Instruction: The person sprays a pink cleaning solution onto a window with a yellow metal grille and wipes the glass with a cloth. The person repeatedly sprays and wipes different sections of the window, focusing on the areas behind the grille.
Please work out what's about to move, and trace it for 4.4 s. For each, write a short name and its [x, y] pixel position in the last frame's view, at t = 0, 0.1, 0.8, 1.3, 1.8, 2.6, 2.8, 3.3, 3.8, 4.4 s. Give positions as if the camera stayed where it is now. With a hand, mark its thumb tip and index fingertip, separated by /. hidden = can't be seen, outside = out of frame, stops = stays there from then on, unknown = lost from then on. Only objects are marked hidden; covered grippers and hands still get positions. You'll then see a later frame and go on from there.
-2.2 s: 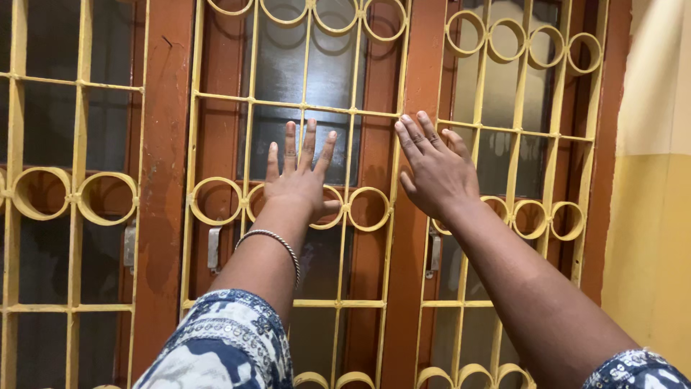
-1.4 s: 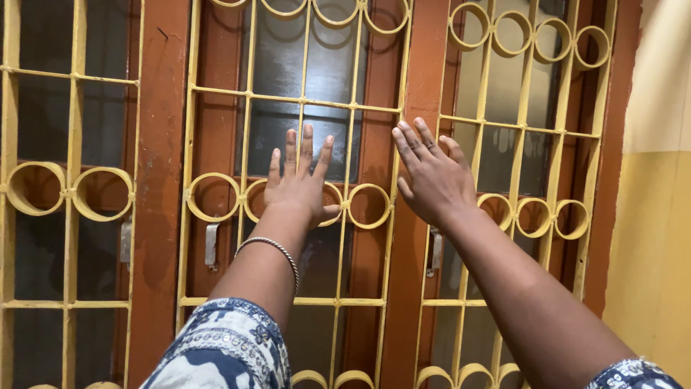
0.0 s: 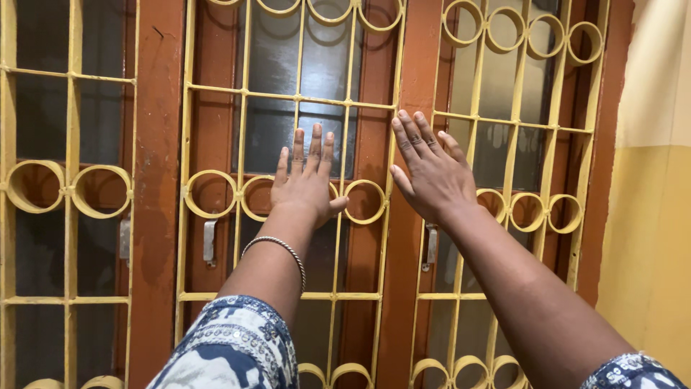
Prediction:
left hand: [349, 202]/[328, 134] [349, 200]/[326, 133] [347, 219]/[324, 155] [353, 256]/[332, 193] [363, 309]/[335, 247] outside/[336, 333] outside/[337, 347] outside/[341, 377] outside outside
right hand: [394, 167]/[398, 120] [393, 168]/[397, 120] [393, 185]/[397, 140] [395, 224]/[398, 181] [393, 279]/[397, 240] [385, 361]/[388, 322] [382, 372]/[387, 334] outside/[381, 369] outside outside

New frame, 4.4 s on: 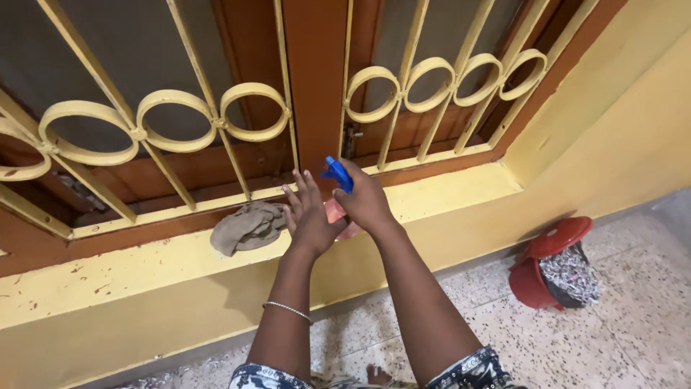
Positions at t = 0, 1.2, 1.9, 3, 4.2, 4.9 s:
pink spray bottle with blue nozzle: [341, 203] [348, 199] [345, 205] [397, 150] hidden hidden
left hand: [353, 219]/[304, 171] [349, 207]/[321, 172] [346, 215]/[313, 180] [384, 159]/[343, 107] unknown
right hand: [336, 194]/[339, 162] [350, 192]/[333, 172] [344, 193]/[332, 172] [358, 155]/[357, 93] unknown

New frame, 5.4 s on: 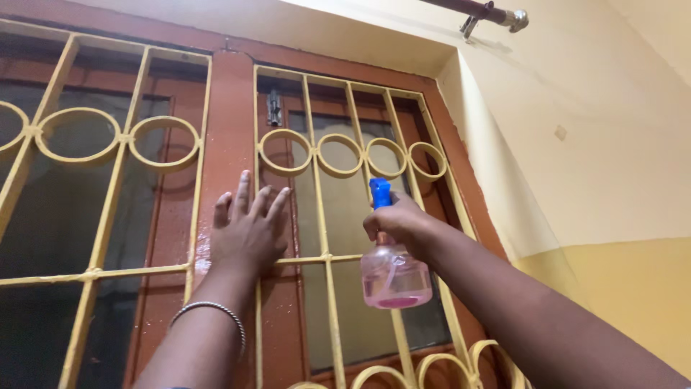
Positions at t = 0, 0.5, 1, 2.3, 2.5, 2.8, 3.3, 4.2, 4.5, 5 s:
pink spray bottle with blue nozzle: [392, 256] [423, 278] [457, 272] [492, 318] [478, 343] [453, 361] [424, 386] outside outside outside
left hand: [278, 226]/[284, 186] [358, 239]/[327, 191] [393, 251]/[374, 200] [396, 298]/[376, 236] [401, 292]/[378, 235] [351, 305]/[328, 227] [328, 354]/[302, 249] [325, 323]/[323, 260] [355, 367]/[337, 316] [362, 363]/[338, 310]
right hand: [373, 233]/[373, 210] [402, 255]/[397, 231] [434, 249]/[432, 229] [470, 293]/[470, 280] [451, 310]/[448, 297] [424, 332]/[411, 302] [395, 351]/[385, 319] outside outside/[416, 379] outside/[433, 381]

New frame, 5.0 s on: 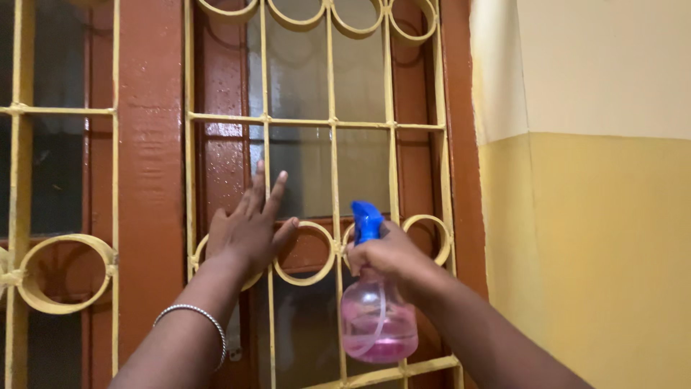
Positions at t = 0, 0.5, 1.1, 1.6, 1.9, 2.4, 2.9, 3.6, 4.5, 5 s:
pink spray bottle with blue nozzle: [376, 295] [423, 285] [445, 295] [440, 340] [432, 352] [411, 372] outside outside outside outside
left hand: [295, 220]/[281, 174] [356, 259]/[341, 179] [352, 264]/[341, 190] [355, 271]/[345, 198] [348, 296]/[352, 210] [264, 315]/[241, 222] [267, 364]/[243, 270] outside/[244, 271] [272, 388]/[242, 272] outside/[355, 309]
right hand: [356, 267]/[351, 241] [402, 256]/[401, 234] [427, 267]/[426, 243] [415, 312]/[409, 279] [405, 322]/[401, 294] [378, 343]/[371, 306] [328, 383]/[322, 335] outside outside outside/[433, 360]

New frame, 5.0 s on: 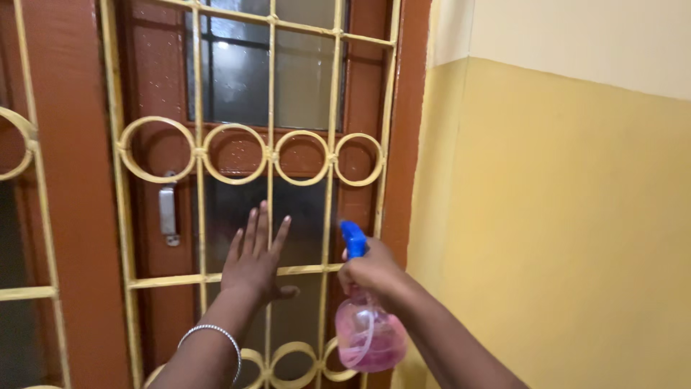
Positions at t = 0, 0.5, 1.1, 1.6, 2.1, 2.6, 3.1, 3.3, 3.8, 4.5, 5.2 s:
pink spray bottle with blue nozzle: [367, 311] [371, 316] [260, 321] [220, 316] [282, 328] [330, 338] [371, 330] [388, 320] [404, 317] [352, 319] [216, 260]
left hand: [295, 298]/[286, 214] [303, 324]/[285, 242] [166, 284]/[173, 191] [142, 319]/[184, 234] [195, 295]/[182, 205] [279, 326]/[282, 242] [285, 337]/[284, 256] [287, 340]/[281, 259] [293, 336]/[278, 261] [296, 334]/[275, 261] [151, 190]/[133, 121]
right hand: [344, 283]/[346, 260] [350, 296]/[347, 273] [230, 307]/[234, 286] [210, 326]/[210, 301] [257, 297]/[262, 271] [307, 317]/[309, 290] [347, 308]/[345, 281] [368, 295]/[369, 276] [386, 291]/[390, 272] [337, 318]/[331, 288] [188, 242]/[191, 208]

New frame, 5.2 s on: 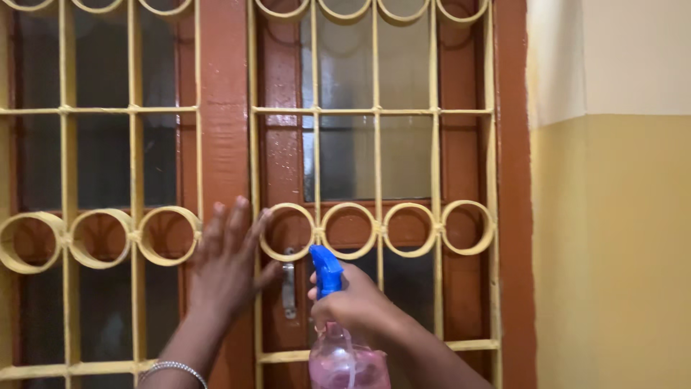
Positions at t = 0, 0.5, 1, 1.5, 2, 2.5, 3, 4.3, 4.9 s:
pink spray bottle with blue nozzle: [343, 339] [261, 294] [254, 226] [248, 149] [182, 135] [150, 123] [138, 146] outside outside
left hand: [280, 268]/[269, 209] [216, 265]/[218, 192] [195, 174]/[183, 96] [157, 158]/[139, 73] [156, 166]/[137, 74] [163, 132]/[167, 93] [98, 155]/[78, 70] outside outside
right hand: [319, 321]/[317, 286] [240, 261]/[244, 236] [227, 195]/[233, 168] [226, 117]/[229, 99] [158, 107]/[158, 95] [121, 94]/[119, 85] [111, 118]/[113, 111] outside outside

